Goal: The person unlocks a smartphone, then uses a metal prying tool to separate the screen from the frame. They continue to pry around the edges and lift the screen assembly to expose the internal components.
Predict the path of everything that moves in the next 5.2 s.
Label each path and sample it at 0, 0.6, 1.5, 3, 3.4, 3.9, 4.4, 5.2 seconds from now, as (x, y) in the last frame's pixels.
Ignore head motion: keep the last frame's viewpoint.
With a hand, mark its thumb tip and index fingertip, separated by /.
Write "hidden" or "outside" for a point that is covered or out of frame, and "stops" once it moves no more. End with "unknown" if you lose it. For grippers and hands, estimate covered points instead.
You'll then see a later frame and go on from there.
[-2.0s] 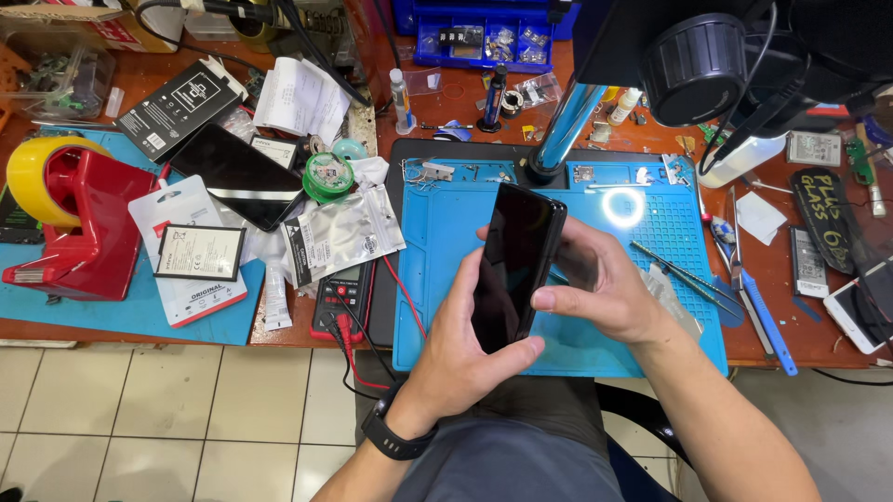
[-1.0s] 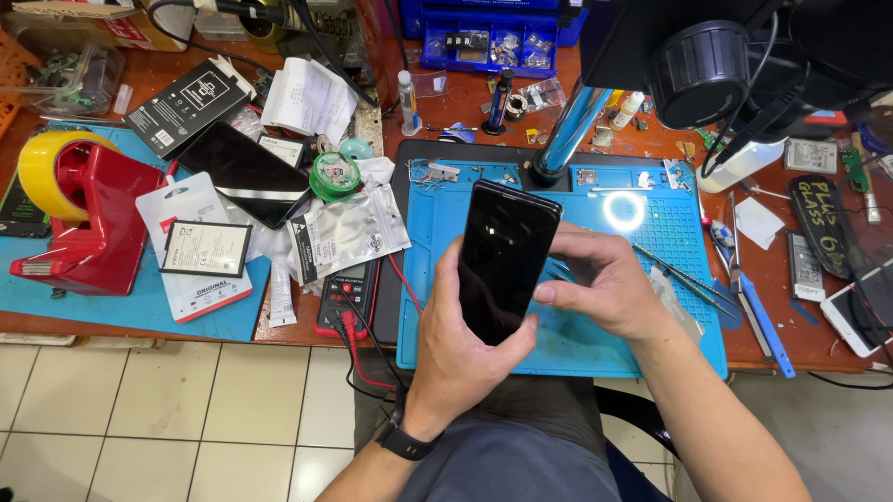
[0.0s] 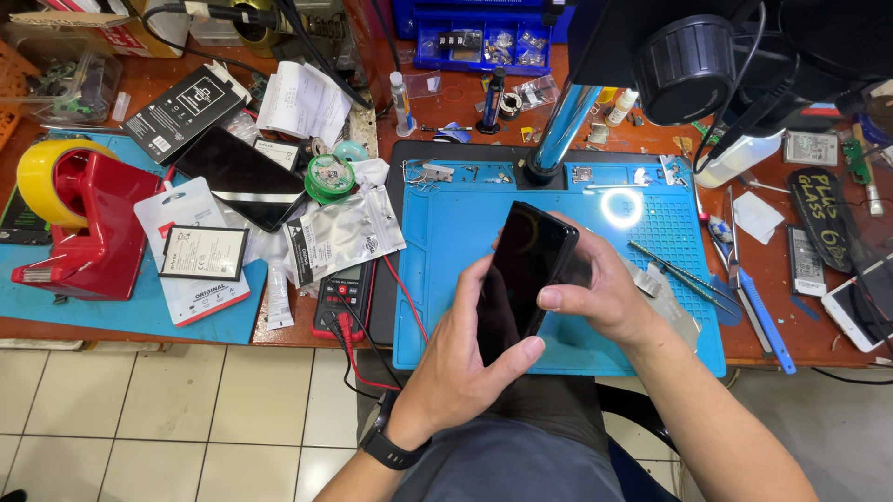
black foldable smartphone: (525, 282) (514, 293) (510, 301) (469, 270) (471, 274) (478, 283) (493, 292) (433, 293)
left hand: (537, 340)/(501, 256) (521, 339)/(491, 266) (442, 319)/(492, 334) (436, 284)/(462, 267) (430, 288)/(462, 275) (472, 311)/(486, 287) (484, 321)/(498, 298) (432, 328)/(446, 300)
right hand: (537, 295)/(508, 236) (529, 283)/(514, 230) (582, 259)/(544, 255) (550, 331)/(564, 259) (550, 346)/(565, 259) (562, 337)/(564, 262) (598, 310)/(608, 250) (643, 278)/(645, 260)

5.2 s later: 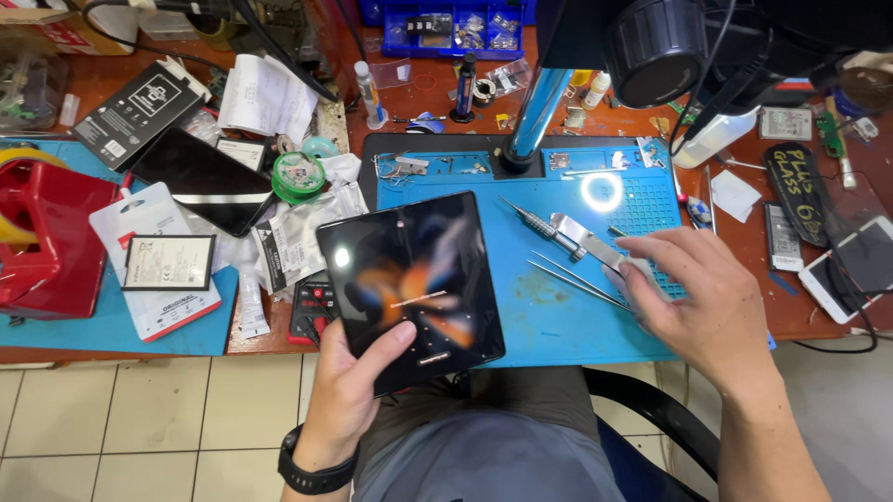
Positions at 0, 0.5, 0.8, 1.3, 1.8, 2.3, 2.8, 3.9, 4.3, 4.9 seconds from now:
black foldable smartphone: (410, 293) (441, 322) (480, 332) (487, 332) (487, 334) (489, 336) (495, 338) (516, 353) stops
left hand: (410, 329)/(424, 299) (436, 361)/(447, 328) (474, 368)/(490, 338) (478, 367)/(489, 335) (478, 369)/(487, 339) (484, 372)/(501, 342) (491, 375)/(509, 345) (506, 396)/(512, 377) (507, 394)/(515, 367) (502, 389)/(508, 367)
right hand: (623, 264)/(624, 247) (607, 244)/(606, 233) (586, 234)/(594, 238) (602, 224)/(609, 223) (571, 250)/(576, 242) (561, 258)/(565, 246) (547, 263)/(552, 253) (482, 300)/(466, 268) (470, 267)/(478, 266) (486, 262)/(494, 270)

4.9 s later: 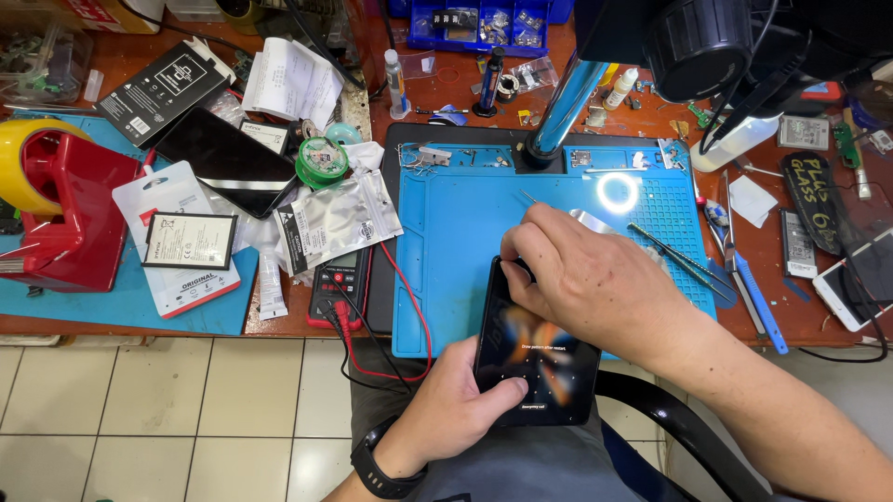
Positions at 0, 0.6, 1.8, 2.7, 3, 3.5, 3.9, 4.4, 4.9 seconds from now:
black foldable smartphone: (539, 346) (536, 336) (527, 308) (527, 303) (535, 310) (530, 334) (494, 317) (497, 312) (503, 297)
left hand: (526, 377)/(532, 356) (523, 375)/(535, 345) (515, 328)/(532, 312) (420, 305)/(504, 335) (440, 314)/(504, 341) (451, 316)/(473, 295) (445, 315)/(418, 356) (482, 325)/(499, 305) (494, 319)/(504, 310)
right hand: (518, 249)/(527, 257) (555, 252)/(566, 252) (583, 385)/(590, 391) (477, 367)/(491, 373) (479, 323)/(489, 330) (494, 251)/(504, 245) (649, 209)/(655, 216) (625, 213)/(637, 219) (605, 309)/(596, 315)

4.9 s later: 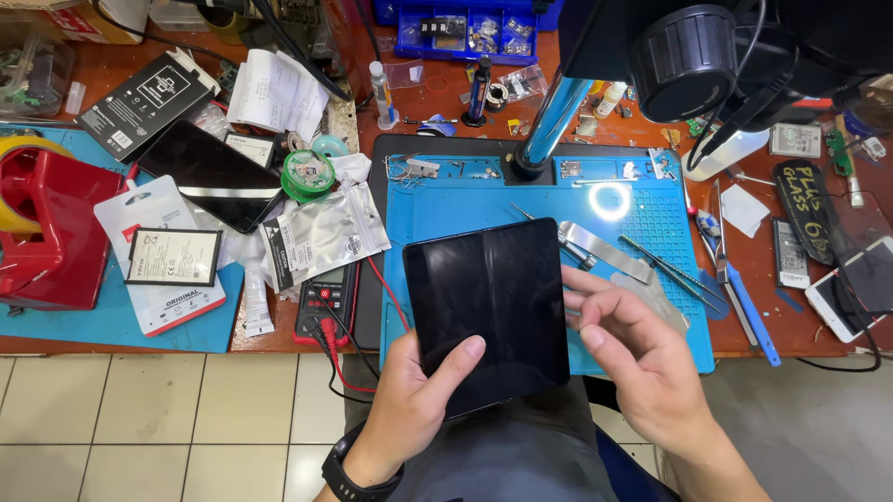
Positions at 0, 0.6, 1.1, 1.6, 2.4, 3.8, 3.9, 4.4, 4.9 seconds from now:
black foldable smartphone: (487, 317) (568, 294) (529, 299) (505, 293) (515, 289) (564, 327) (560, 325) (509, 301) (492, 304)
left hand: (476, 340)/(489, 328) (508, 350)/(509, 246) (496, 307)/(496, 246) (453, 285)/(510, 299) (499, 335)/(501, 256) (578, 388)/(516, 275) (576, 382)/(512, 275) (526, 335)/(485, 264) (501, 339)/(480, 270)
right hand: (590, 328)/(582, 334) (585, 397)/(582, 401) (571, 384)/(566, 385) (550, 421)/(544, 425) (512, 478)/(509, 475) (633, 327)/(590, 316) (629, 323)/(586, 270) (569, 319)/(582, 318) (621, 291)/(621, 286)

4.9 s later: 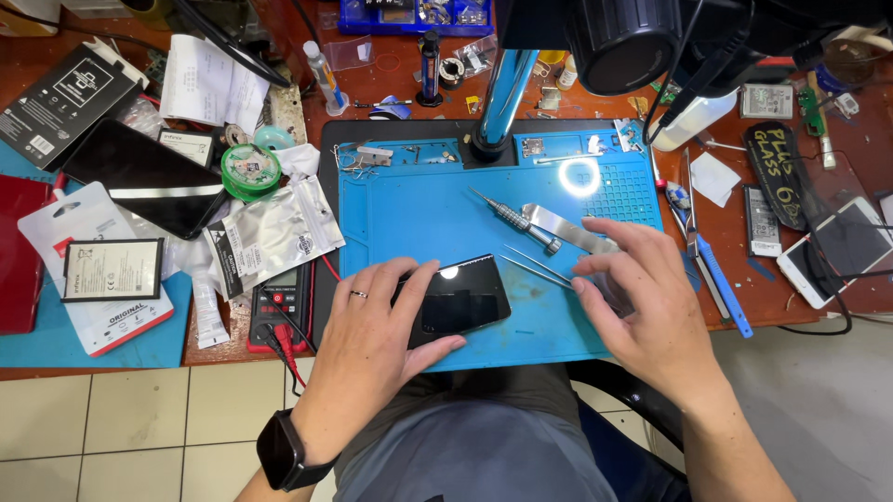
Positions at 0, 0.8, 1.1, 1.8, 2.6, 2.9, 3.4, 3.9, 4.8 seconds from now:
black foldable smartphone: (449, 301) (448, 298) (443, 294) (434, 296) (421, 307) (420, 306) (431, 304) (438, 302) (467, 303)
black phone screen panel: (449, 300) (448, 296) (442, 291) (431, 294) (419, 304) (418, 303) (430, 302) (437, 300) (429, 269)
silver metal tweezers: (544, 269) (544, 269) (544, 269) (544, 269) (544, 269) (544, 269) (544, 269) (544, 269) (595, 273)
left hand: (461, 336)/(433, 267) (459, 333)/(432, 254) (444, 334)/(425, 255) (439, 334)/(412, 252) (404, 345)/(376, 275) (403, 345)/(370, 266) (428, 339)/(403, 273) (432, 336)/(406, 279) (434, 304)/(389, 252)
right hand: (580, 281)/(580, 274) (531, 296)/(543, 297) (511, 270)/(495, 249) (496, 267)/(475, 250) (481, 273)/(452, 267) (461, 265)/(450, 265) (452, 248)/(455, 262) (575, 215)/(567, 212) (637, 290)/(641, 287)

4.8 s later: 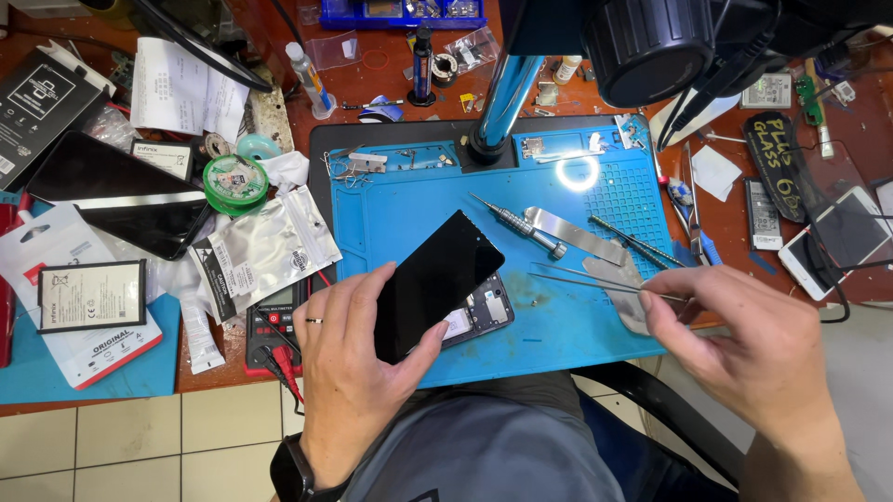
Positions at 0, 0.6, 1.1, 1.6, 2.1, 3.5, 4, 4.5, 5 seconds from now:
silver metal tweezers: (607, 283) (615, 280) (608, 285) (595, 306) (564, 373) (596, 335) (561, 343) (543, 338) (531, 294)
right hand: (649, 298)/(653, 295) (586, 288)/(577, 292) (577, 298)/(569, 303) (573, 314)/(566, 301) (542, 349)/(547, 344) (604, 342)/(615, 328) (576, 351)/(579, 346) (559, 343)/(561, 340) (549, 298)/(550, 298)

